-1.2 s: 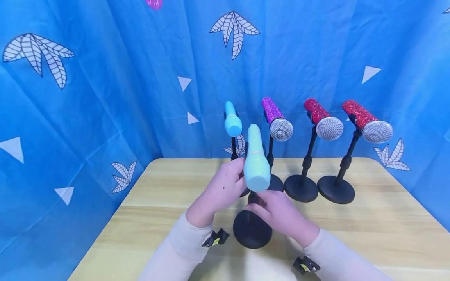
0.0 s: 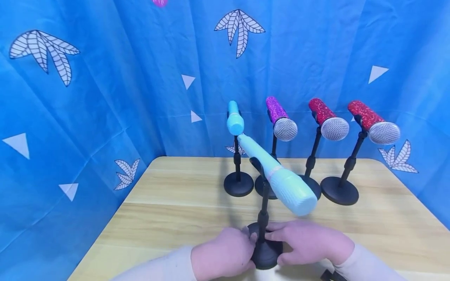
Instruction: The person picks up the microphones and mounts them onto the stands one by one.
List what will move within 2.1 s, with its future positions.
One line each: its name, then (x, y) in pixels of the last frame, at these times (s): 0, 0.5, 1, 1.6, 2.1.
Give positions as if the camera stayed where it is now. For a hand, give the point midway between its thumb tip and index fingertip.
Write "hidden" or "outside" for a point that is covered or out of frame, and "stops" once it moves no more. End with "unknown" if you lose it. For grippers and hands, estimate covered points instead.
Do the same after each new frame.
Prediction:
black stand with mint-green microphone: (264, 211) (247, 207) (212, 184) (198, 162) (199, 156)
left hand: (251, 253) (243, 257) (214, 228) (197, 199) (199, 191)
right hand: (267, 249) (252, 243) (220, 221) (202, 197) (202, 188)

